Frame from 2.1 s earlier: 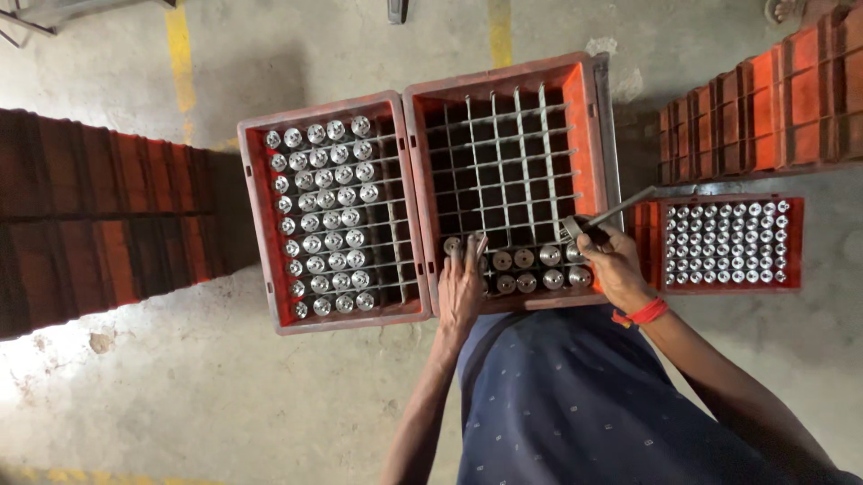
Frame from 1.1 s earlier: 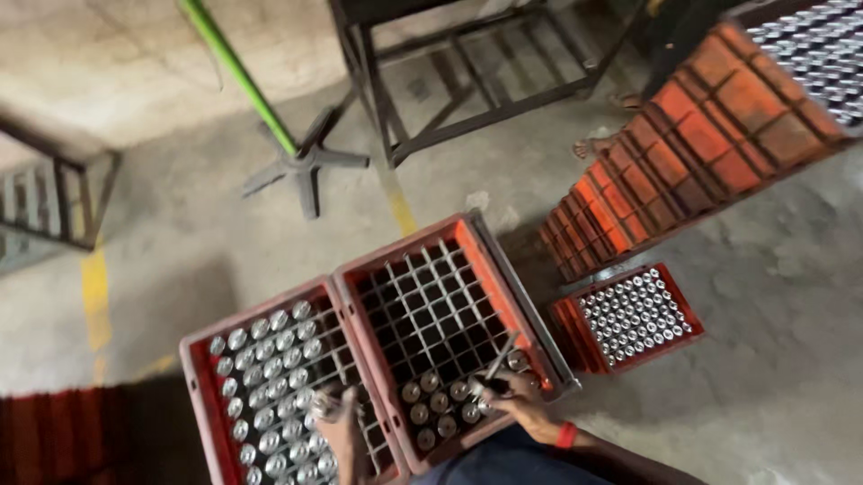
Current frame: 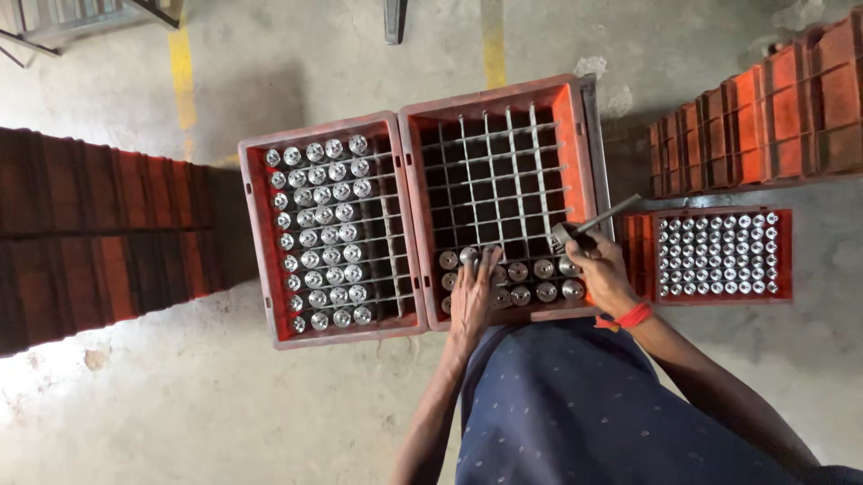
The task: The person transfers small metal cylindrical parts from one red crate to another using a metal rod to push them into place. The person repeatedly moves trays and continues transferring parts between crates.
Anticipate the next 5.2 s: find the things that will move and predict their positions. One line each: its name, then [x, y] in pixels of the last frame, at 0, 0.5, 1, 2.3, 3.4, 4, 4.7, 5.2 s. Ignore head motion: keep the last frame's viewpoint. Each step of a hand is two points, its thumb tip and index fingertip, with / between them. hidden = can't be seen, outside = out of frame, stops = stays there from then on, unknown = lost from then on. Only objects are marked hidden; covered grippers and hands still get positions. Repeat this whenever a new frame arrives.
metal rod tool with round head: [588, 225] [577, 258] [571, 266] [602, 243] [541, 245] [564, 250] [612, 240] [598, 270]
small metal cylinder: [361, 189] [364, 188] [356, 220] [516, 250] stops
small metal cylinder: [360, 167] [360, 167] [360, 167] [360, 167] [474, 273] [536, 286] [540, 247] [540, 247]
left hand: [492, 279]/[486, 248] [383, 199]/[361, 187] [373, 224]/[356, 211] [485, 265]/[490, 247] [491, 269]/[481, 265] [551, 298]/[538, 279] [481, 254]/[489, 238] [377, 144]/[353, 130]
right hand: [565, 247]/[564, 231] [558, 274]/[555, 256] [545, 284]/[543, 268] [582, 264]/[578, 253] [522, 273]/[520, 249] [552, 280]/[542, 259] [591, 261]/[589, 244] [575, 288]/[574, 269]

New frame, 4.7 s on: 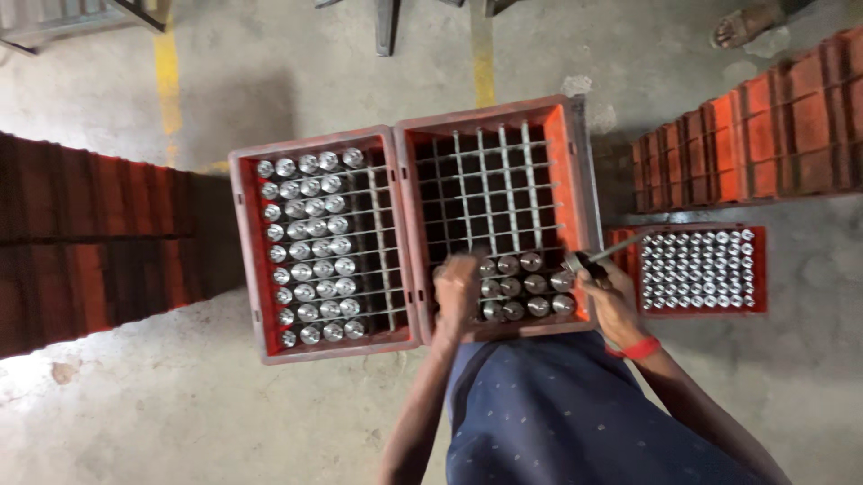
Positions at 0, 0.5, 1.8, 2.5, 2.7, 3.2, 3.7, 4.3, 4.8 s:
metal rod tool with round head: [600, 255] [587, 284] [562, 263] [598, 267] [573, 266] [538, 273] [530, 291] [575, 244] [554, 268]
small metal cylinder: [352, 158] [355, 158] [534, 299] [557, 259] stops
small metal cylinder: [345, 287] [345, 287] [345, 287] [345, 287] [348, 285] [366, 310] [505, 319] [436, 254] [439, 252]
left hand: [472, 267]/[481, 252] [371, 156]/[347, 141] [544, 310]/[531, 288] [409, 287]/[399, 284] [365, 291]/[338, 280] [373, 318]/[363, 293] [520, 331]/[510, 314] [440, 270]/[438, 242] [367, 305]/[345, 297]
right hand: [580, 275]/[578, 258] [565, 301]/[563, 283] [552, 290]/[542, 266] [577, 280]/[575, 271] [551, 289]/[550, 269] [520, 299]/[516, 280] [519, 326]/[507, 292] [555, 270]/[553, 255] [538, 289]/[535, 272]

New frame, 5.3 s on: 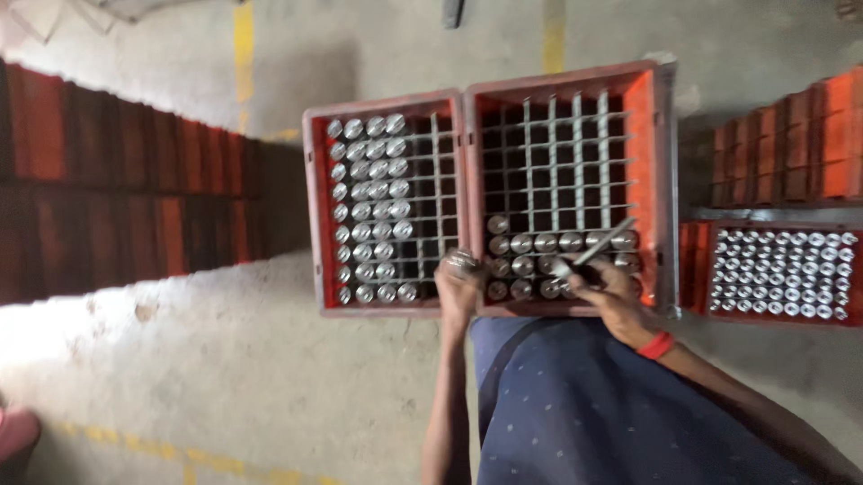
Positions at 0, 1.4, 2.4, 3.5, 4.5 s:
metal rod tool with round head: [588, 255] [638, 256] [593, 252] [639, 253] [599, 259]
small metal cylinder: [461, 263] [521, 222] stops
small metal cylinder: [407, 292] [411, 293] [552, 284] [545, 220] [545, 220]
small metal cylinder: [401, 230] [401, 230] [401, 230] [401, 230] [566, 285]
left hand: [482, 264]/[470, 263] [422, 293]/[400, 275] [562, 296]/[550, 281] [417, 234]/[397, 224] [574, 297]/[565, 277]
right hand: [571, 279]/[567, 259] [615, 278]/[613, 268] [571, 281]/[567, 252] [612, 273]/[612, 253] [581, 287]/[576, 258]

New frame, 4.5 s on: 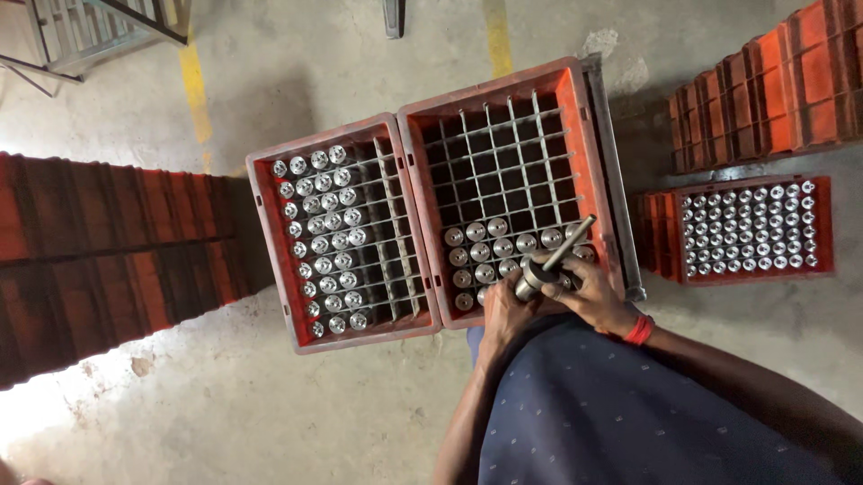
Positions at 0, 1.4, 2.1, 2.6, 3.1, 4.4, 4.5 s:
metal rod tool with round head: [556, 256] [581, 255] [560, 258] [626, 217] [603, 241] [623, 208] [646, 198]
small metal cylinder: [527, 287] [522, 222] stops
small metal cylinder: [356, 237] [360, 261] [537, 291] [544, 219] stops
small metal cylinder: [352, 217] [352, 217] [352, 217] [352, 217] [353, 216] [555, 247] [560, 231]
left hand: [541, 294]/[531, 276] [370, 259]/[351, 253] [553, 299]/[544, 284] [529, 246]/[546, 215] [371, 216]/[347, 205] [564, 265]/[544, 237] [562, 253]/[549, 221]
right hand: [543, 287]/[535, 257] [558, 278]/[553, 261] [551, 291]/[540, 263] [605, 240]/[603, 228] [583, 264]/[580, 245] [601, 235]/[595, 219] [616, 223]/[611, 213]

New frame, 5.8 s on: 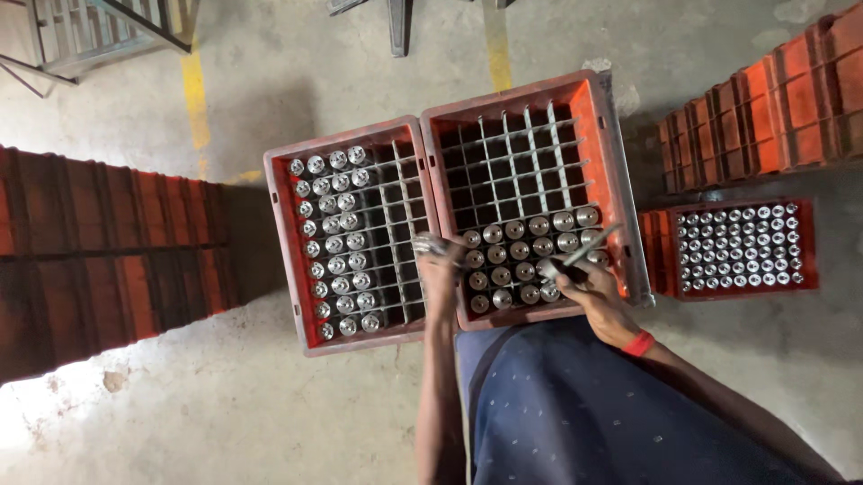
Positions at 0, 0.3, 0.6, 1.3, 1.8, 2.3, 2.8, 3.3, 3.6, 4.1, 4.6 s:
metal rod tool with round head: [574, 256] [560, 247] [572, 257] [617, 221] [611, 258] [599, 266] [544, 252] [597, 214] [601, 238] [611, 273] [560, 253]
small metal cylinder: [434, 248] [520, 288] [540, 293] [467, 214] stops
small metal cylinder: [360, 176] [360, 176] [360, 176] [360, 176] [360, 176] [353, 214] [512, 286] [489, 233] [489, 213] stops
small metal cylinder: [356, 155] [356, 155] [356, 155] [356, 155] [356, 155] [356, 155] [356, 155] [356, 155] [356, 155] [361, 156] [444, 245]
left hand: [452, 244]/[446, 248] [529, 293]/[519, 282] [547, 303]/[533, 286] [465, 239]/[463, 209] [387, 188]/[371, 178] [379, 211]/[354, 204] [526, 292]/[512, 281] [493, 247]/[477, 222] [455, 226]/[463, 210] [373, 153]/[351, 142] [459, 247]/[458, 249]
right hand: [558, 281]/[553, 261] [545, 278]/[538, 251] [558, 288]/[549, 262] [591, 243]/[592, 232] [589, 276]/[589, 256] [575, 285]/[572, 268] [528, 283]/[520, 256] [575, 238]/[571, 226] [578, 260]/[576, 252] [587, 286]/[589, 267] [543, 281]/[538, 260]

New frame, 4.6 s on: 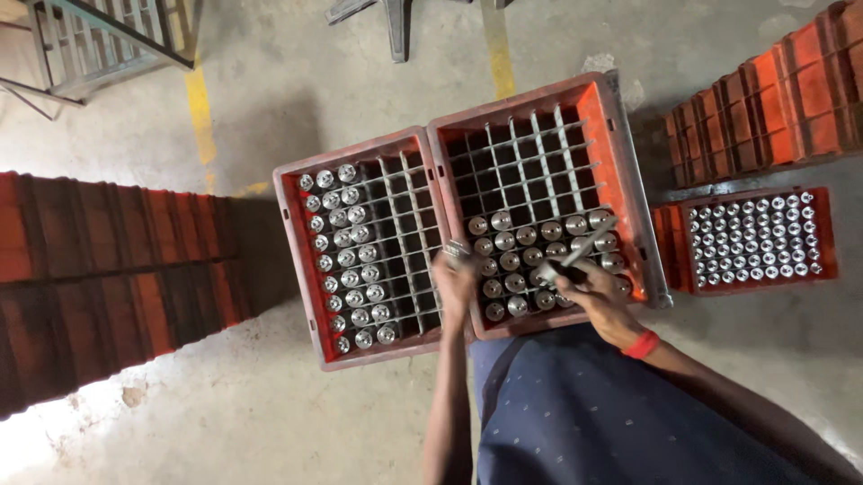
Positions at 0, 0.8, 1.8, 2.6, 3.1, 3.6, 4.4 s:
metal rod tool with round head: [573, 256] [625, 207] [589, 261] [616, 257] [715, 201] [684, 233] [554, 266]
small metal cylinder: [456, 253] [516, 227] [522, 214] stops
small metal cylinder: [380, 313] [380, 313] [373, 334] [597, 295] [541, 225] [546, 209] [546, 209]
small metal cylinder: [386, 334] [386, 334] [386, 334] [386, 334] [386, 334] [386, 334] [358, 343]
left hand: [470, 254]/[470, 256] [517, 245]/[506, 216] [382, 327]/[361, 318] [603, 304]/[585, 291] [531, 242]/[517, 224] [453, 285]/[443, 274] [372, 341]/[356, 330]
right hand: [557, 284]/[551, 264] [601, 230]/[597, 215] [574, 283]/[567, 269] [610, 296]/[594, 267] [691, 225]/[686, 211] [672, 254]/[662, 236] [542, 293]/[534, 275]

